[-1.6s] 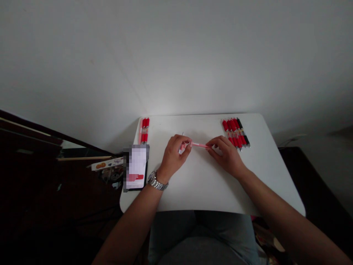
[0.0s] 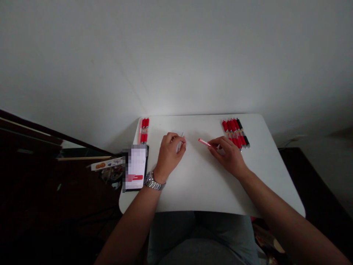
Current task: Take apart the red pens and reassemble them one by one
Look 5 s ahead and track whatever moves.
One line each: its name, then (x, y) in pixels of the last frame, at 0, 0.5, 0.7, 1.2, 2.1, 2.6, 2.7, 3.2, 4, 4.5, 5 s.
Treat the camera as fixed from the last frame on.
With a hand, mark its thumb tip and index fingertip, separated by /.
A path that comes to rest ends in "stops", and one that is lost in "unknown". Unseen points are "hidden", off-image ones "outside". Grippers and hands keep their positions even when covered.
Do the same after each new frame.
small metal pen spring: hidden hidden hidden hidden (189, 124) hidden hidden hidden (190, 138) (194, 145) hidden
left hand: (185, 144)/(186, 142) (188, 147)/(188, 146) (189, 148)/(188, 147) (187, 144)/(188, 143) (183, 141)/(184, 140) (188, 129)/(189, 125) (189, 127)/(190, 123) (190, 126)/(191, 126) (188, 141)/(189, 138) (192, 146)/(193, 144) (193, 147)/(195, 146)

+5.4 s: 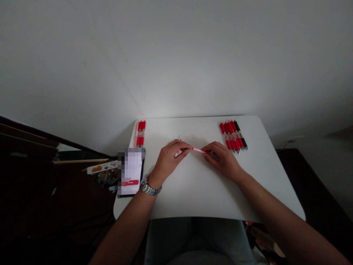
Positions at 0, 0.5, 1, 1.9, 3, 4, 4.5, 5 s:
pink-red pen barrel: (201, 151) (204, 149) (210, 145) (211, 143) (208, 143) stops
white ink refill: (178, 153) (178, 153) (178, 153) (178, 153) (175, 146) (173, 143) (172, 140) (175, 146)
left hand: (190, 150)/(193, 149) (174, 142)/(177, 139) (173, 143)/(175, 141) (169, 146)/(170, 143) (177, 146)/(178, 145) (173, 145)/(171, 146) (177, 140)/(174, 142) (182, 141)/(177, 144)
right hand: (204, 154)/(202, 153) (205, 153)/(206, 149) (208, 151)/(210, 147) stops

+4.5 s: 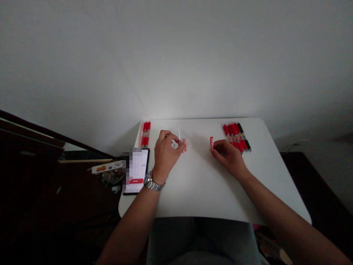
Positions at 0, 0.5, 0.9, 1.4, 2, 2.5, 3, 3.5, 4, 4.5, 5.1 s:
pink-red pen barrel: (212, 144) (210, 146) (210, 147) (208, 149) (206, 151) (205, 151) (207, 151) (207, 151) (208, 150) (209, 148) (210, 147)
white ink refill: (180, 139) (183, 143) (188, 142) (185, 139) (193, 145) (197, 147) (199, 148) (200, 148) (200, 147) (202, 144) (203, 142)
left hand: (181, 141)/(178, 142) (186, 141)/(181, 144) (188, 141)/(186, 136) (185, 140)/(183, 139) (194, 147)/(193, 145) (196, 148)/(198, 146) (194, 147)/(196, 146) (195, 148)/(198, 145) (195, 148)/(197, 142) (180, 137)/(183, 138) (173, 138)/(175, 137)
right hand: (210, 150)/(213, 148) (211, 151)/(213, 148) (211, 152)/(212, 149) (210, 153)/(211, 151) (208, 155)/(207, 153) (209, 155)/(207, 154) (209, 155)/(208, 153) (209, 155)/(208, 154) (210, 154)/(209, 153) (212, 153)/(212, 150) (213, 152)/(212, 150)

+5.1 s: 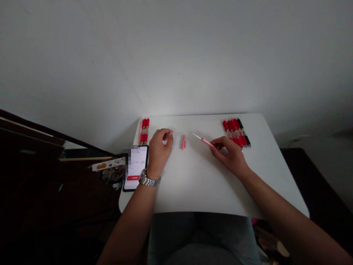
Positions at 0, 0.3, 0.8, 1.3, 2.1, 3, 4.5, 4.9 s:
white ink refill: (201, 138) (201, 138) (201, 139) (201, 139) (201, 139) (196, 140) (171, 136) hidden
left hand: (171, 135)/(173, 133) (174, 140)/(177, 137) (183, 143)/(184, 140) (182, 142)/(182, 140) (182, 142)/(181, 141) (191, 142)/(192, 137) (171, 139)/(174, 133) (178, 139)/(179, 137)

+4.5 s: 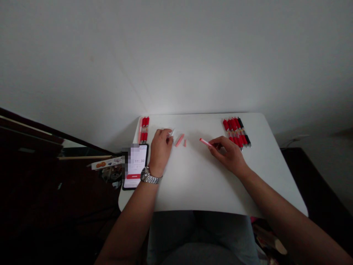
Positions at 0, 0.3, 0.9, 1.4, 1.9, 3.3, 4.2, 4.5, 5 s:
pink-red pen barrel: (206, 143) (206, 143) (207, 143) (206, 144) (205, 145) (206, 144) (215, 139) stops
small pink pen tip piece: (185, 143) (185, 143) (185, 143) (185, 137) (192, 142) hidden hidden hidden hidden
left hand: (171, 138)/(174, 132) (178, 138)/(179, 135) (188, 144)/(186, 144) (185, 139)/(186, 137) (191, 143)/(191, 141) (189, 143)/(192, 139) (175, 135)/(176, 134) (173, 135)/(174, 135) (168, 138)/(169, 136)
right hand: (210, 147)/(210, 146) (210, 147)/(210, 145) (210, 147)/(209, 145) (210, 148)/(209, 146) (209, 149)/(207, 147) (209, 149)/(208, 146) (213, 145)/(215, 142) (212, 146)/(215, 141) (213, 145)/(219, 134)

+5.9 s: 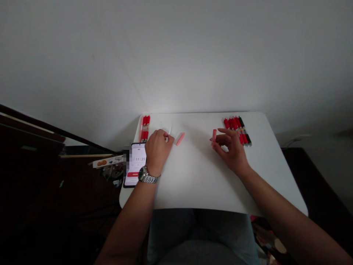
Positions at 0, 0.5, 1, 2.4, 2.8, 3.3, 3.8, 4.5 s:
pink-red pen barrel: (214, 137) (208, 141) (204, 146) (203, 146) (203, 146) (205, 142) (209, 139) (213, 138)
white ink refill: (169, 135) (178, 135) (184, 136) (193, 139) (193, 138) (183, 130) (177, 127) (178, 128)
left hand: (169, 137)/(168, 137) (180, 135)/(177, 137) (185, 136)/(181, 135) (194, 140)/(194, 140) (194, 140)/(195, 138) (182, 131)/(182, 130) (181, 126)/(179, 130) (179, 126)/(179, 129)
right hand: (213, 145)/(218, 131) (211, 147)/(210, 141) (207, 150)/(204, 146) (205, 149)/(204, 146) (204, 150)/(202, 146) (206, 147)/(206, 143) (209, 143)/(212, 140) (211, 141)/(216, 138)

